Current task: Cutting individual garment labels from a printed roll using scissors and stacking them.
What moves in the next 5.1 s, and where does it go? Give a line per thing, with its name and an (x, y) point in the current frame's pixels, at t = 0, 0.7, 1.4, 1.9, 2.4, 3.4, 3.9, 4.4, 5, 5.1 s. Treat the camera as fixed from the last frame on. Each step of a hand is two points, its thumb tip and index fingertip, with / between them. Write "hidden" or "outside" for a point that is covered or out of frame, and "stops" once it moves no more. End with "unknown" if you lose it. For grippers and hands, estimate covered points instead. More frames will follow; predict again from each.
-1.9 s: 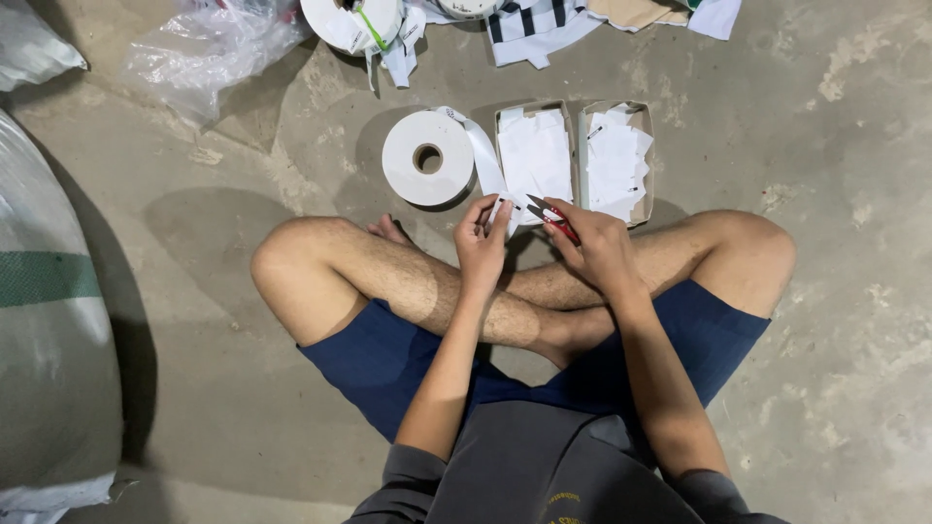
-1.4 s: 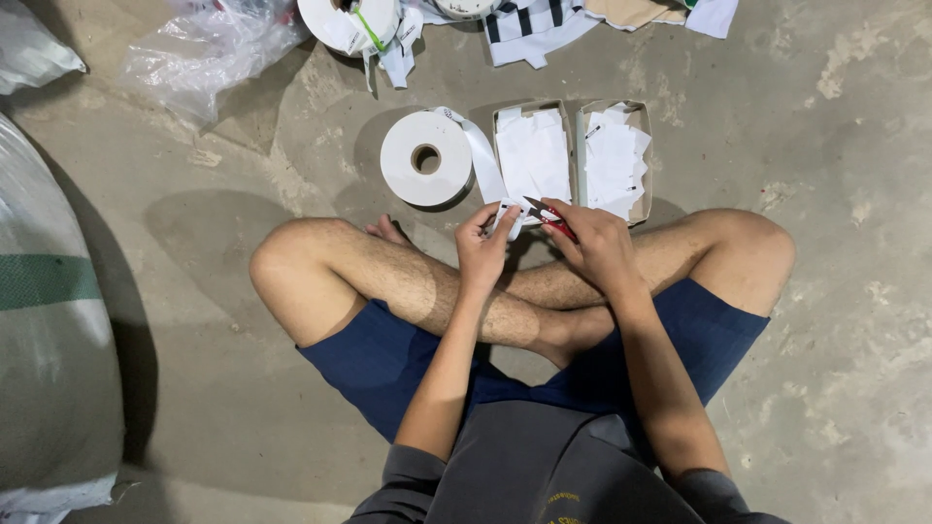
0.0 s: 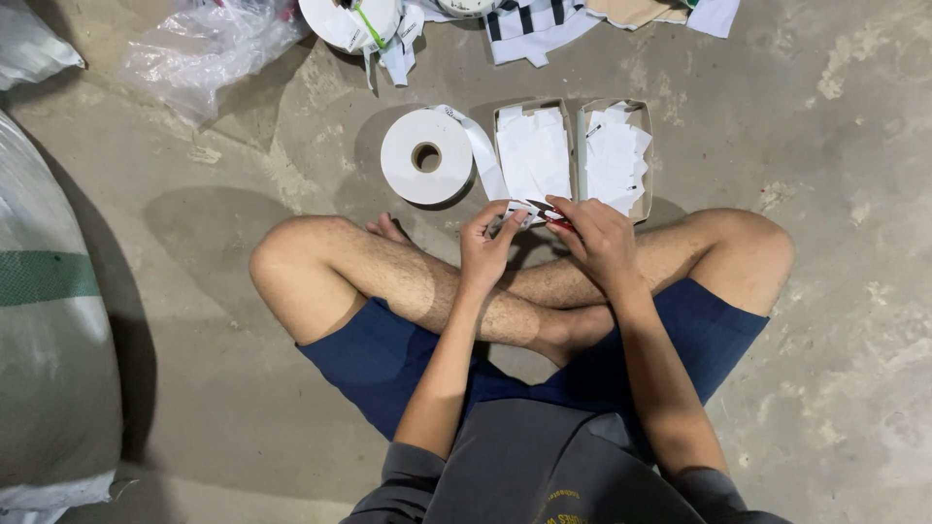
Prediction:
red thread snips: (553, 215) (605, 197) (706, 165) (635, 162) (548, 192) (569, 184) (590, 172) (593, 178) (598, 188) (599, 178)
printed white label strip: (507, 207) (496, 190) (492, 185) (488, 176) (486, 177) (501, 193) (534, 187) (538, 189) (538, 164) (543, 155)
single white garment label: (542, 214) (580, 216) (610, 160) (612, 166) (525, 158) hidden hidden hidden hidden hidden
left hand: (526, 210)/(527, 208) (530, 211)/(533, 211) (523, 207)/(525, 206) (506, 199)/(509, 198) (477, 197)/(482, 196) (552, 234)/(546, 232) (533, 222)/(535, 234) (447, 169)/(455, 183) (466, 154)/(434, 155) (481, 152)/(431, 128)
right hand: (548, 227)/(550, 201) (583, 204)/(586, 218) (651, 157)/(667, 170) (598, 161)/(611, 168) (540, 197)/(532, 182) (548, 178)/(544, 208) (548, 190)/(580, 192) (565, 210)/(588, 204) (587, 202)/(603, 200) (585, 195)/(606, 190)

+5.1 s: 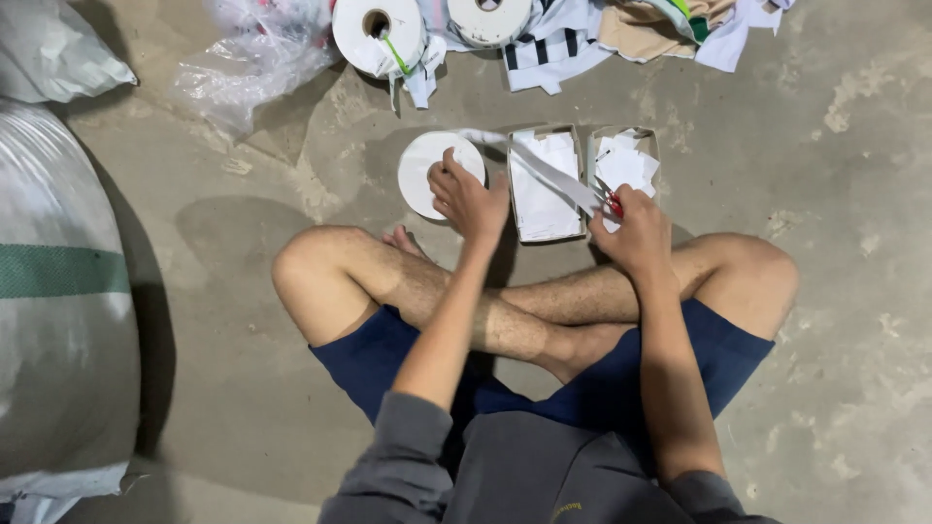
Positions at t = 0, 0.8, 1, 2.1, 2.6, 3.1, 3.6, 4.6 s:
white label roll: (441, 175) (438, 182) (440, 185) (450, 191) (450, 187) (434, 183) stops
printed white label strip: (556, 178) (520, 146) (500, 128) (487, 129) (519, 174) (517, 148) (551, 164) (578, 184)
left hand: (498, 173)/(452, 149) (478, 199)/(454, 152) (454, 226)/(460, 165) (495, 227)/(474, 166) (497, 219)/(479, 159) (459, 213)/(459, 156) (454, 220)/(454, 158) (490, 204)/(457, 146)
right hand: (596, 217)/(616, 213) (560, 194)/(567, 178) (524, 173)/(523, 151) (540, 120)/(540, 111) (537, 201)/(547, 172) (570, 157)/(570, 151) (589, 185)/(621, 150) (574, 212)/(610, 175)

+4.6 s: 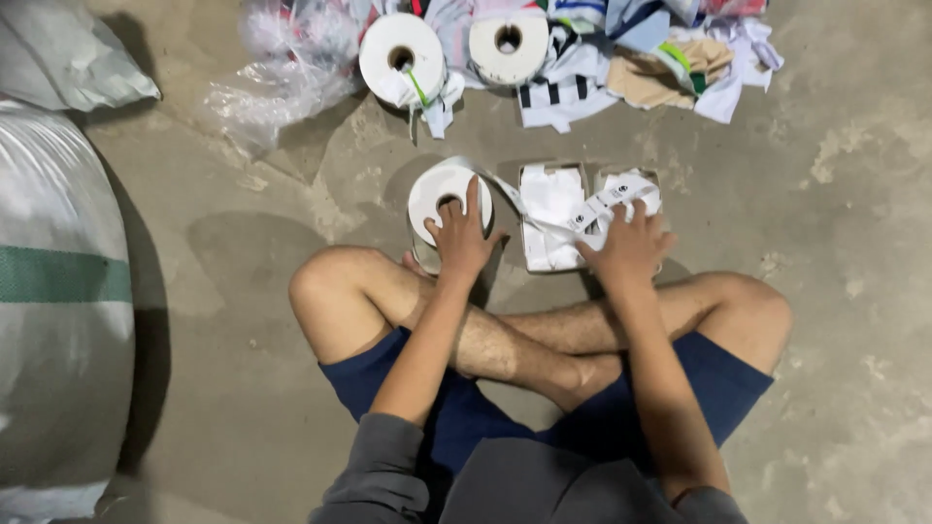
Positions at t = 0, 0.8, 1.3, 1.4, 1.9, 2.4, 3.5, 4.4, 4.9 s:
printed white label strip: (585, 218) (584, 220) (591, 224) (602, 212) (615, 226) (612, 225) (575, 265) stops
left hand: (500, 232)/(472, 177) (500, 239)/(476, 180) (478, 234)/(476, 184) (465, 247)/(474, 184) (469, 247)/(484, 181) (498, 244)/(479, 178) (513, 249)/(524, 253) (524, 228)/(515, 232) (507, 228)/(506, 223)
right hand: (581, 245)/(616, 212) (593, 265)/(600, 251) (546, 221)/(541, 200) (579, 242)/(576, 218) (505, 222)/(527, 202) (567, 258)/(570, 251) (594, 237)/(582, 224) (610, 212)/(600, 182) (592, 220)/(592, 198)

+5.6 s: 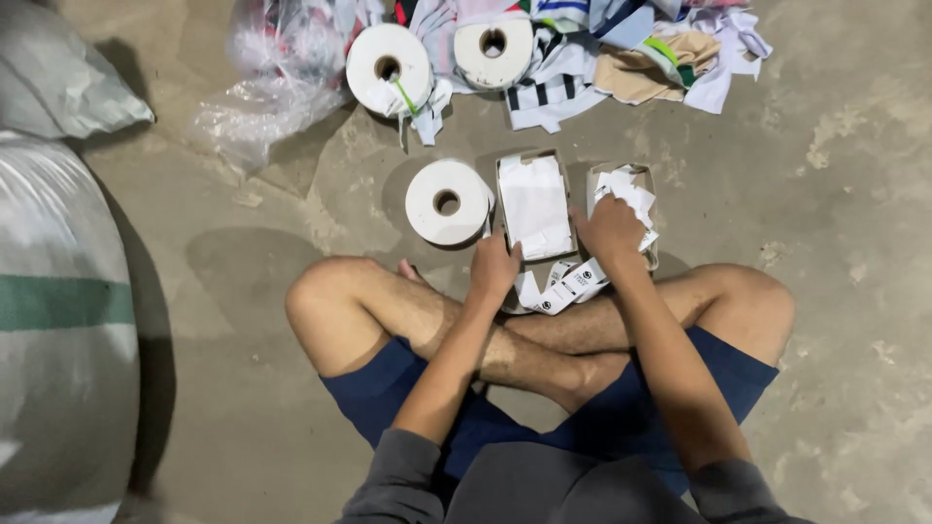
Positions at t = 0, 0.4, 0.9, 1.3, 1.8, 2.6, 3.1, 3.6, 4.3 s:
printed white label strip: (561, 287) (551, 258) (565, 250) (544, 258) (520, 264) (554, 291) (544, 290) stops
cardboard box of neatly stacked labels: (534, 207) (535, 194) (539, 187) (539, 187) (539, 187) (541, 197) (559, 201) (539, 194) (544, 203)
cardboard box of loosely piled labels: (622, 215) (603, 168) (602, 147) (601, 147) (556, 129) stops
left hand: (516, 241)/(510, 240) (553, 250)/(539, 257) (562, 284)/(556, 278) (524, 290)/(543, 289) (515, 248)/(519, 237) (551, 272)/(535, 222) (527, 280)/(506, 281) (536, 265)/(529, 228) (515, 259)/(510, 216)
right hand: (573, 211)/(605, 212) (584, 188)/(575, 180) (589, 170)/(592, 157) (591, 173)/(612, 164) (538, 271)/(519, 244) (578, 178)/(581, 176) (594, 176)/(596, 173) (559, 166)/(558, 160) (588, 254)/(606, 232)

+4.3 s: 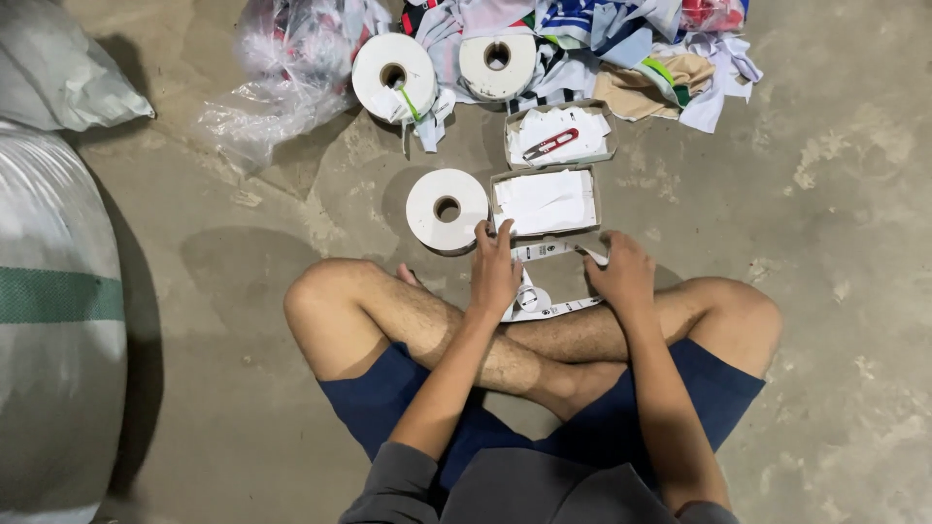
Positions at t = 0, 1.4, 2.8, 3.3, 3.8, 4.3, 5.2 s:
printed white label strip: (546, 291) (539, 277) (552, 264) (542, 256) (564, 258) (551, 260) (515, 214)
left hand: (515, 263)/(511, 221) (543, 252)/(532, 277) (570, 250)/(554, 255) (542, 239)/(542, 263) (580, 291)/(536, 302) (556, 234)/(559, 238) (434, 178)/(440, 158)
right hand: (586, 260)/(604, 239) (537, 276)/(543, 277) (567, 259)/(568, 247) (570, 251)/(565, 243) (596, 241)/(597, 239) (562, 264)/(563, 256) (598, 244)/(594, 251)

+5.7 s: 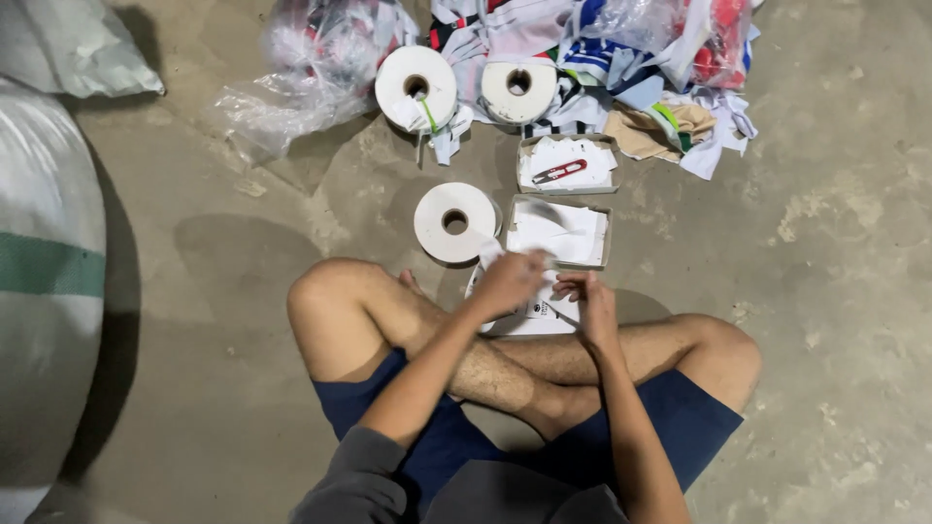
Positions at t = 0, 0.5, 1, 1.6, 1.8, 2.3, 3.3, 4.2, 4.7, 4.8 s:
printed white label strip: (542, 284) (580, 279) (547, 285) (542, 278) (548, 271) (547, 274) (541, 266) (533, 283) stops
left hand: (551, 285)/(550, 285) (552, 298)/(547, 305) (546, 288)/(546, 281) (540, 282)/(545, 278) (543, 282)/(548, 279) (539, 277)/(543, 294) (536, 272)/(531, 254) (534, 267)/(528, 260) (531, 263)/(521, 246) (531, 260)/(526, 252)
right hand: (593, 270)/(557, 276) (606, 261)/(598, 262) (554, 273)/(550, 271) (552, 274)/(545, 277) (557, 271)/(550, 282) (555, 270)/(550, 286) (579, 256)/(553, 253) (552, 261)/(546, 261) (538, 270)/(543, 259) (537, 269)/(541, 259)

